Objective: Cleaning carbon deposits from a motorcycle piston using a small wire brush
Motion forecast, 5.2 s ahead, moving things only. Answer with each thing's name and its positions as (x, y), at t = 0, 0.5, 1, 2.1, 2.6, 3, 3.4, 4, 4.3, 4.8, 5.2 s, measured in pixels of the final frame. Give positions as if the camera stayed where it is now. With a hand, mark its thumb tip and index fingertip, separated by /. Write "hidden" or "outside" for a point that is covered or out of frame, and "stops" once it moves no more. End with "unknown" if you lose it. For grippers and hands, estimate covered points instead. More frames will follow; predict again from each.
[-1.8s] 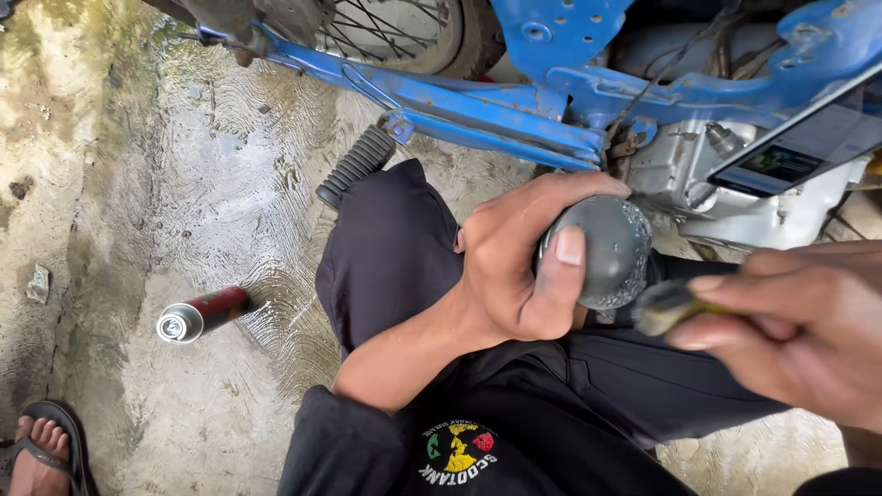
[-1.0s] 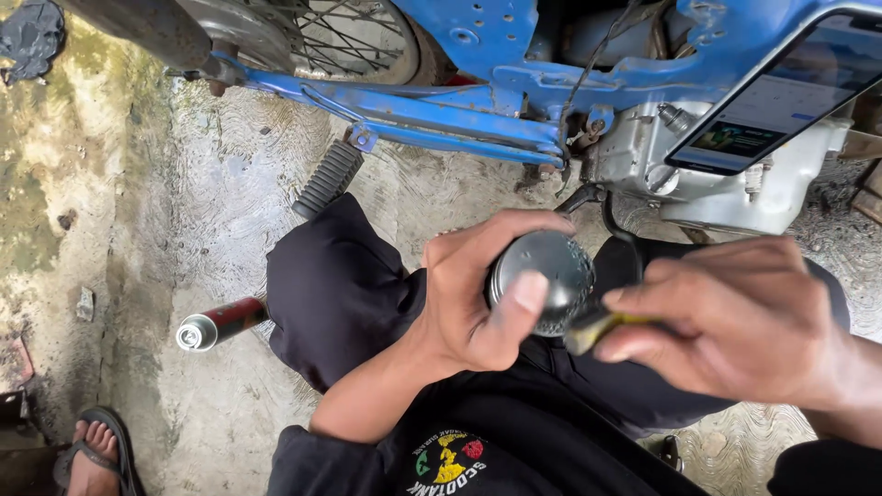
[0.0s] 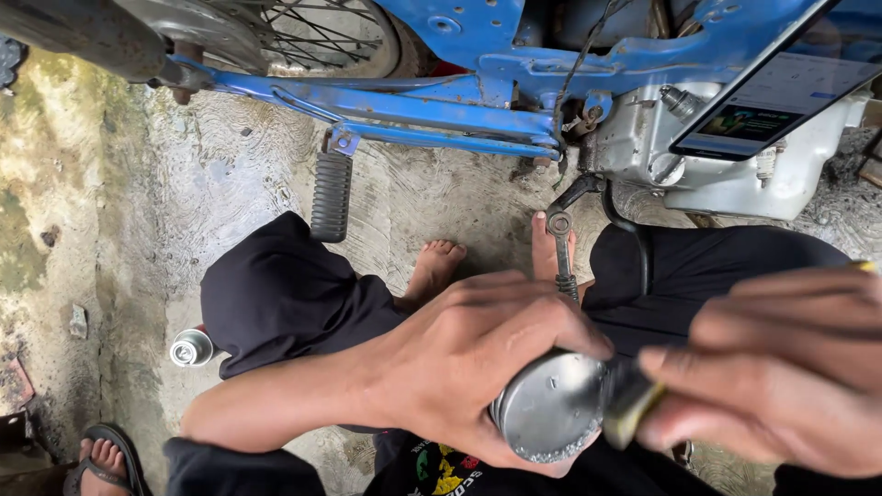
gray metal motorcycle piston: (551, 406) (527, 366) (526, 351) (532, 263) (521, 284) (525, 295) (541, 302) (549, 322) (545, 311) (546, 314) (547, 325)
small wire brush with yellow handle: (637, 404) (603, 367) (595, 357) (701, 180) (655, 260) (622, 338) (615, 323) (619, 355) (616, 329) (613, 337) (611, 372)
left hand: (581, 443)/(592, 350) (569, 433)/(579, 316) (570, 406)/(570, 309) (608, 348)/(577, 205) (570, 326)/(554, 244) (570, 341)/(558, 254) (581, 357)/(576, 265) (587, 370)/(584, 287) (589, 357)/(582, 276) (588, 359)/(584, 281) (582, 371)/(587, 289)
right hand: (637, 433)/(648, 347) (599, 404)/(616, 328) (598, 396)/(606, 326) (679, 205)/(682, 148) (643, 295)/(637, 241) (635, 302)/(634, 284) (612, 273)/(669, 285) (614, 283)/(671, 289) (609, 274)/(675, 286) (607, 281)/(680, 290) (610, 309)/(679, 308)

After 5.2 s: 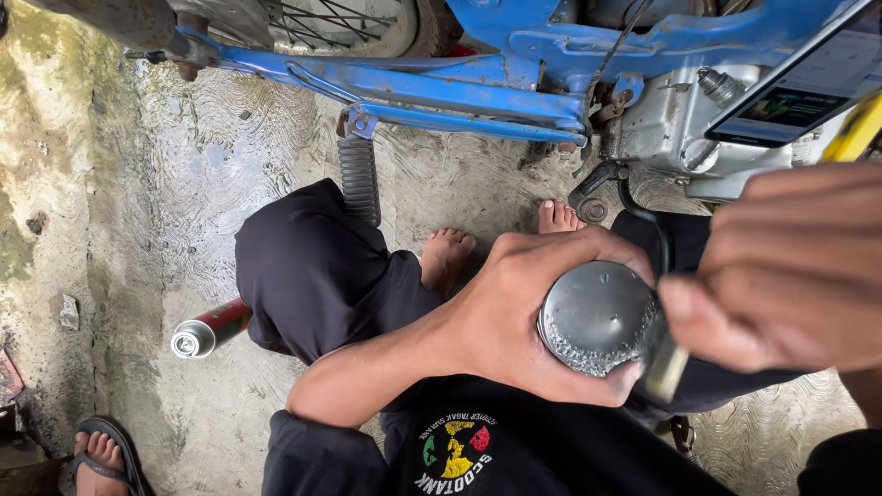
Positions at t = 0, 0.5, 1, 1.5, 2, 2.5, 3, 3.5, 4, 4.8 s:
gray metal motorcycle piston: (598, 318) (615, 344) (731, 355) (626, 360) (623, 364) (623, 364) (622, 352) (618, 352) (613, 335) (608, 323)
small wire brush with yellow handle: (666, 366) (692, 382) (821, 442) (694, 440) (668, 429) (659, 433) (659, 416) (671, 379) (676, 343) (662, 375)
left hand: (637, 366)/(643, 281) (655, 401)/(669, 308) (736, 427)/(794, 303) (660, 403)/(678, 321) (646, 412)/(676, 322) (649, 421)/(675, 327) (646, 410)/(669, 316) (649, 402)/(666, 313) (650, 381)/(658, 297) (642, 366)/(645, 284)
right hand: (669, 302)/(738, 301) (696, 310)/(747, 317) (846, 358)/(838, 323) (711, 392)/(725, 360) (676, 389)/(704, 361) (663, 392)/(704, 371) (674, 367)/(708, 361) (688, 324)/(725, 337) (694, 285)/(746, 303) (668, 309)/(736, 329)

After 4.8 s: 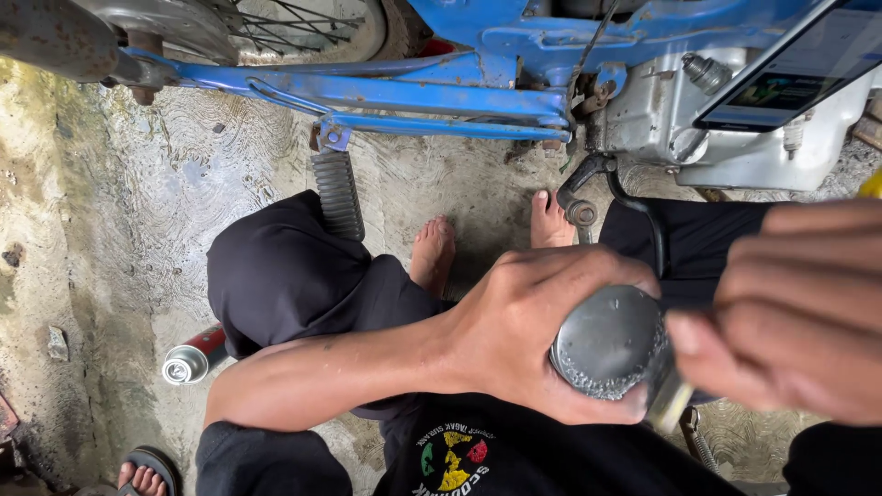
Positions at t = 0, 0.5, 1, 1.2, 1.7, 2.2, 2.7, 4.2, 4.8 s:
gray metal motorcycle piston: (608, 342) (605, 342) (607, 340) (605, 337) (602, 332) (604, 327) (603, 331) (603, 299) (597, 290)
small wire brush with yellow handle: (668, 394) (656, 395) (657, 386) (657, 384) (660, 376) (657, 378) (653, 381) (650, 311) (634, 356)
left hand: (647, 386)/(644, 298) (644, 390)/(640, 297) (654, 388)/(642, 295) (650, 387)/(639, 291) (644, 380)/(638, 290) (647, 380)/(639, 281) (649, 374)/(639, 290) (641, 339)/(627, 248) (631, 335)/(619, 253)
right hand: (670, 324)/(744, 339) (662, 329)/(742, 345) (662, 317)/(739, 336) (663, 313)/(742, 333) (662, 306)/(760, 325) (654, 310)/(748, 326) (650, 321)/(729, 328) (660, 259)/(752, 282) (640, 300)/(752, 305)

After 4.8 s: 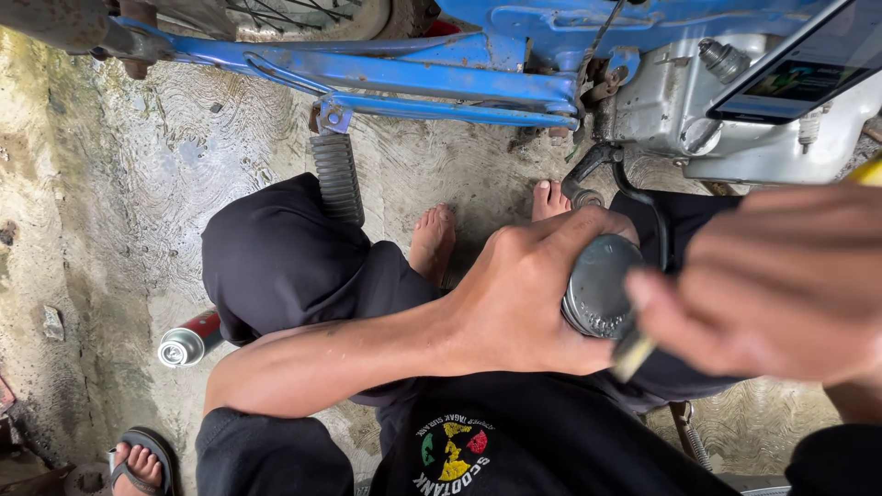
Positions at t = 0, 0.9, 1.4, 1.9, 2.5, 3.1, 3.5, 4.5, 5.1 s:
gray metal motorcycle piston: (602, 285) (608, 291) (602, 288) (604, 294) (602, 299) (605, 343) (589, 354) (587, 339) (603, 343)
small wire brush with yellow handle: (635, 351) (629, 312) (613, 352) (601, 365) (625, 331) (615, 346) (607, 370) (600, 412) (613, 338)
left hand: (636, 332)/(627, 247) (636, 324)/(620, 251) (629, 333)/(622, 251) (617, 328)/(617, 263) (632, 338)/(627, 260) (622, 380)/(620, 294) (617, 377)/(623, 291) (591, 356)/(610, 315) (613, 369)/(618, 298)
right hand: (644, 296)/(758, 304) (633, 258)/(739, 291) (606, 294)/(714, 322) (594, 314)/(680, 325) (616, 270)/(735, 304) (599, 302)/(673, 324) (592, 319)/(696, 334) (563, 372)/(658, 361) (585, 297)/(671, 318)

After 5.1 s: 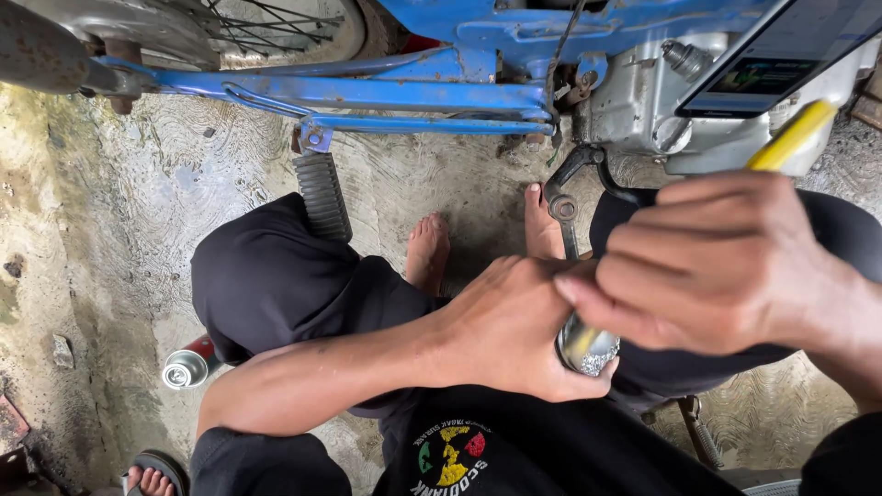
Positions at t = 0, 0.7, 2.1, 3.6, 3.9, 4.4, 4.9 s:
gray metal motorcycle piston: (587, 344) (574, 326) (577, 308) (588, 323) stops
small wire brush with yellow handle: (586, 340) (577, 398) (595, 360) (608, 372) (586, 401) (582, 401) (574, 406)
left hand: (597, 370)/(599, 298) (592, 370)/(593, 299) (600, 344)/(604, 256) (623, 358)/(611, 281) (610, 346)/(608, 276) (606, 335)/(612, 271) (617, 357)/(610, 267)
right hand: (556, 302)/(642, 318) (545, 342)/(615, 340) (585, 307)/(681, 318) (611, 335)/(679, 325) (576, 367)/(664, 357) (568, 366)/(664, 363) (561, 373)/(667, 374)

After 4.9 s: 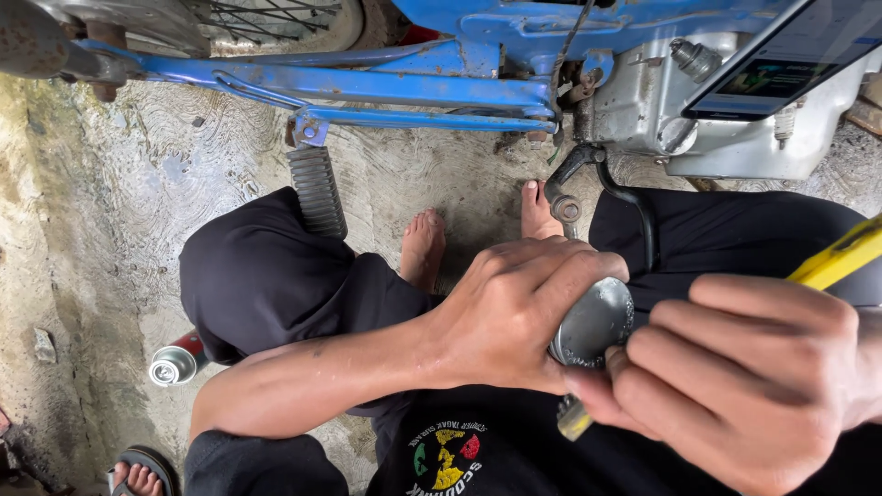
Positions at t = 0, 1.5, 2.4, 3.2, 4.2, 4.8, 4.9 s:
gray metal motorcycle piston: (593, 322) (591, 317) (585, 315) (582, 317) (583, 304) stops
small wire brush with yellow handle: (577, 417) (607, 379) (602, 379) (612, 340) (600, 381) (619, 344) (625, 328)
left hand: (620, 366)/(614, 273) (625, 362)/(618, 279) (618, 359)/(609, 279) (617, 339)/(612, 269) (606, 345)/(606, 262) (624, 337)/(610, 260) (620, 343)/(607, 252)
right hand: (565, 384)/(673, 386) (598, 332)/(710, 348) (585, 330)/(718, 353) (603, 288)/(725, 309) (587, 341)/(711, 344) (609, 301)/(758, 311) (618, 270)/(725, 291)

